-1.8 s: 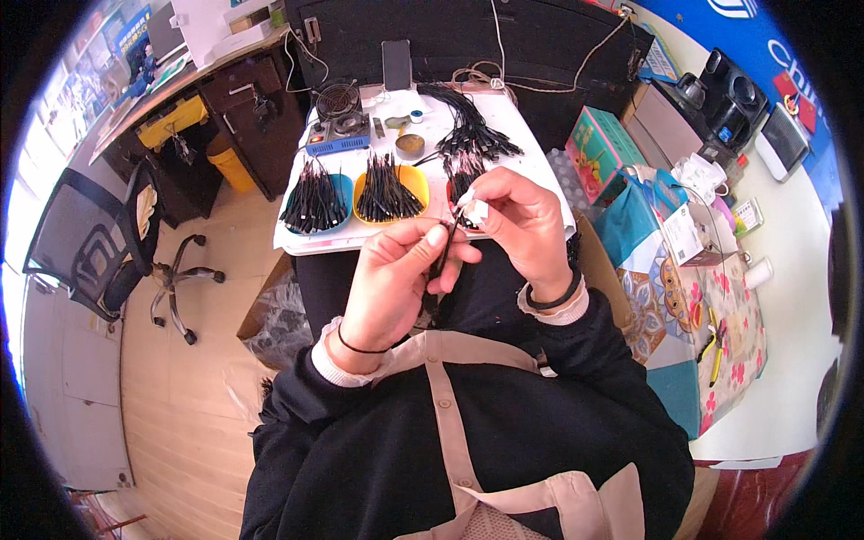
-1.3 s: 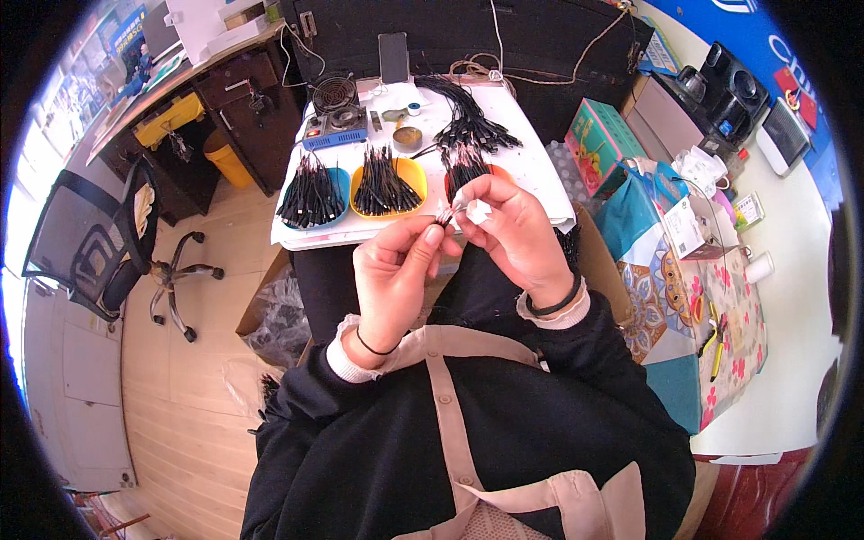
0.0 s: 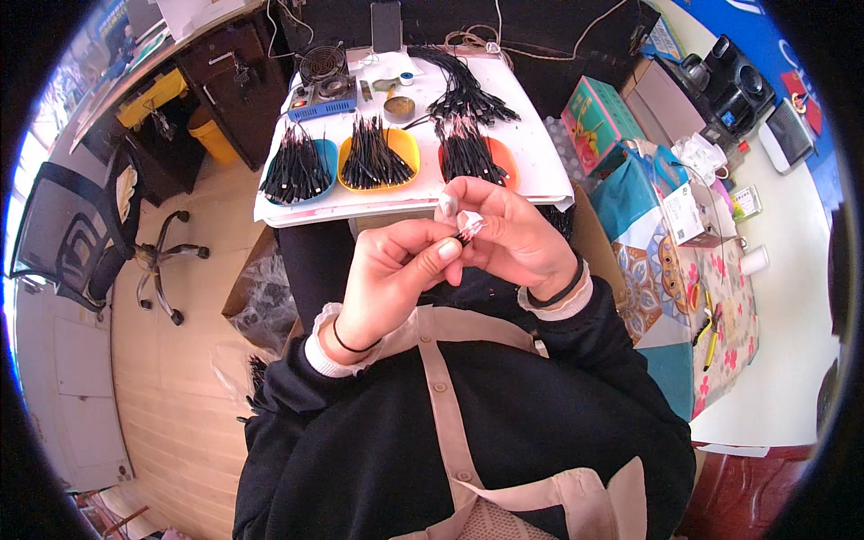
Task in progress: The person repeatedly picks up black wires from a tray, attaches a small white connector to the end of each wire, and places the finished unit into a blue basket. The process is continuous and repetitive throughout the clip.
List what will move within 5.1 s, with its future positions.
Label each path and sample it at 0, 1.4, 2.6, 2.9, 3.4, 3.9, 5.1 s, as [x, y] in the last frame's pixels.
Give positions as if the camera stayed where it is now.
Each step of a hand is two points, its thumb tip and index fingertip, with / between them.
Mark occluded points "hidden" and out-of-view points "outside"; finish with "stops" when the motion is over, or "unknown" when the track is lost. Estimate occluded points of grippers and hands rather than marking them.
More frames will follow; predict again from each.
black multi-lead cable bundle: [456, 243] [447, 259] [431, 257] [431, 257] [436, 278] [420, 281] [426, 279]
left hand: [452, 246]/[467, 244] [445, 261]/[452, 271] [432, 266]/[437, 254] [432, 267]/[438, 263] [429, 279]/[439, 276] [404, 273]/[420, 268] [422, 275]/[428, 274]
right hand: [471, 217]/[449, 206] [480, 259]/[467, 238] [463, 251]/[462, 238] [455, 256]/[460, 244] [463, 273]/[463, 262] [451, 277]/[441, 251] [463, 276]/[455, 247]

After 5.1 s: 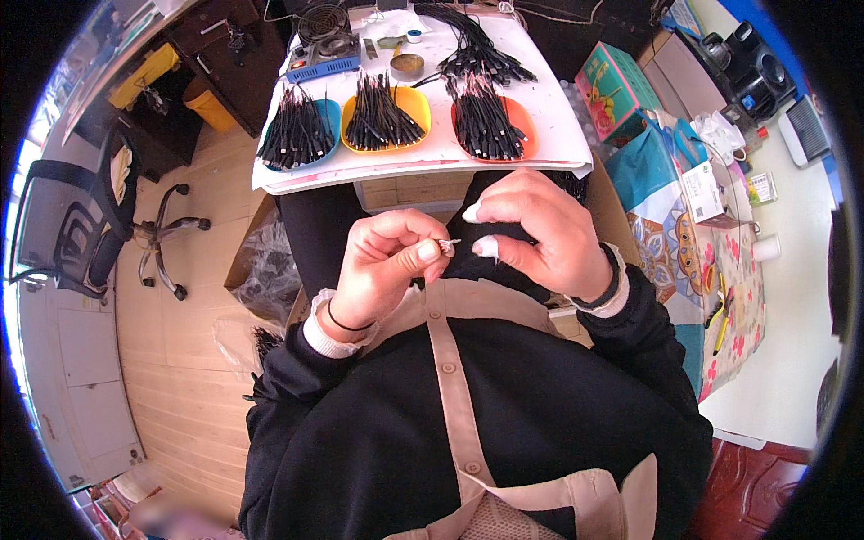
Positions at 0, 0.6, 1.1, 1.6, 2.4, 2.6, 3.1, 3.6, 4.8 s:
black multi-lead cable bundle: [443, 251] [438, 258] [436, 188] [428, 132] [376, 98] [375, 100] [366, 57] [313, 55] [409, 81]
left hand: [438, 246]/[445, 245] [431, 240]/[451, 244] [431, 196]/[443, 188] [418, 129]/[432, 125] [386, 73]/[386, 73] [386, 74]/[386, 75] [372, 56]/[370, 54] [318, 56]/[314, 54] [410, 26]/[425, 26]
right hand: [484, 249]/[477, 217] [475, 235]/[468, 215] [460, 180]/[467, 176] [442, 129]/[446, 126] [441, 166]/[435, 164] [439, 165]/[434, 163] [442, 170]/[437, 168] [429, 178]/[426, 177] [395, 131]/[400, 114]

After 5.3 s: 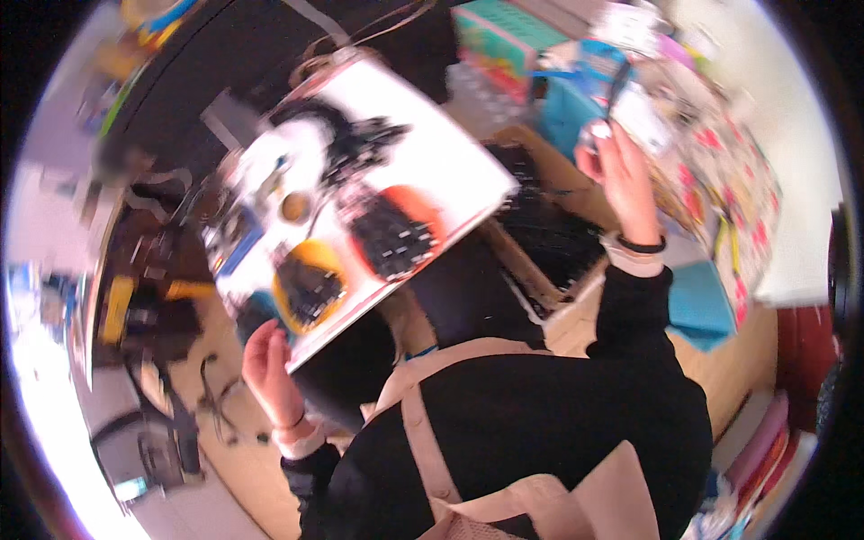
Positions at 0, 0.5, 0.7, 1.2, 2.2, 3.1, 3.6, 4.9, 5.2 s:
short black wire: hidden [251, 312] [250, 300] [261, 345] [357, 397] [367, 407] [379, 370] [372, 366] [362, 365]
short black wire: hidden hidden hidden [319, 266] [363, 391] [372, 400] [383, 366] [376, 361] [368, 361]
left hand: [275, 334]/[272, 320] [263, 300]/[260, 304] [264, 289]/[263, 295] [241, 323]/[242, 318] [341, 371]/[343, 364] [352, 388]/[357, 386] [386, 365]/[386, 353] [363, 347]/[371, 339] [352, 340]/[355, 327]
right hand: [599, 135]/[586, 142] [538, 152]/[533, 150] [421, 223]/[418, 217] [312, 256]/[322, 252] [350, 358]/[347, 351] [356, 372]/[351, 368] [377, 352]/[362, 353] [394, 198]/[402, 192] [382, 205]/[388, 201]

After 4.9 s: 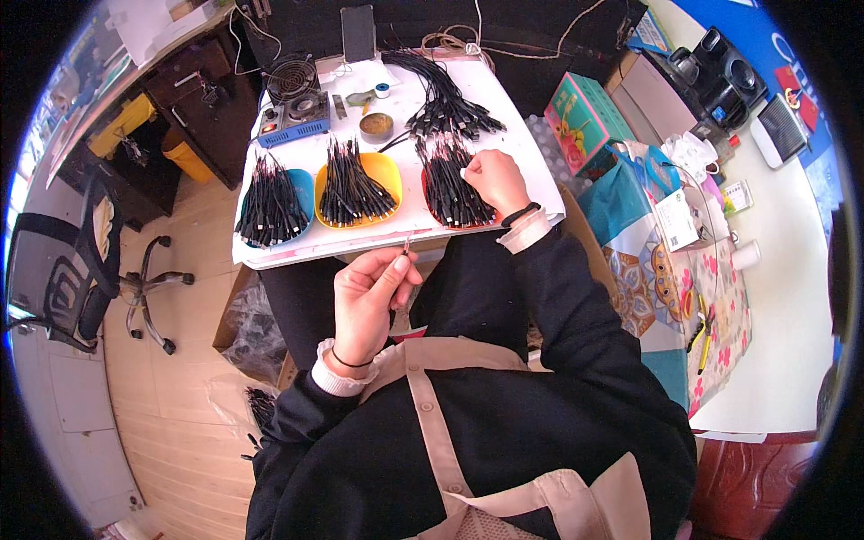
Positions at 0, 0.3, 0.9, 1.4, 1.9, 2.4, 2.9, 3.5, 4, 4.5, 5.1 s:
short black wire: [402, 281] [397, 273] [427, 273] [437, 263] [442, 270] [397, 260] [436, 202] [437, 358] [436, 299] [429, 251] [447, 280]
short black wire: [405, 281] [400, 275] [430, 273] [439, 263] [443, 270] [399, 260] [437, 202] [439, 358] [438, 299] [431, 251] [449, 280]
short black wire: [467, 186] [477, 180] [436, 269] [442, 260] [444, 269] [400, 260] [439, 202] [440, 358] [439, 299] [433, 251] [450, 280]
long black USB cable: hidden hidden hidden hidden hidden [468, 113] [455, 248] [463, 273] [466, 264] [445, 245] [450, 275]
left hand: [401, 260]/[413, 257] [399, 244]/[409, 235] [426, 243]/[438, 230] [437, 256]/[447, 248] [437, 270]/[445, 274] [400, 251]/[409, 257] [433, 158]/[447, 163] [451, 351]/[456, 360] [431, 292]/[445, 304] [426, 248]/[438, 238] [448, 272]/[466, 266]
right hand: [466, 171]/[474, 172] [473, 161]/[477, 162] [444, 253]/[448, 246] [454, 249]/[458, 243] [451, 249]/[436, 243] [472, 109]/[476, 110] [464, 293]/[472, 288] [502, 217]/[477, 208] [502, 241]/[501, 227] [490, 266]/[497, 252] [470, 259]/[465, 249]

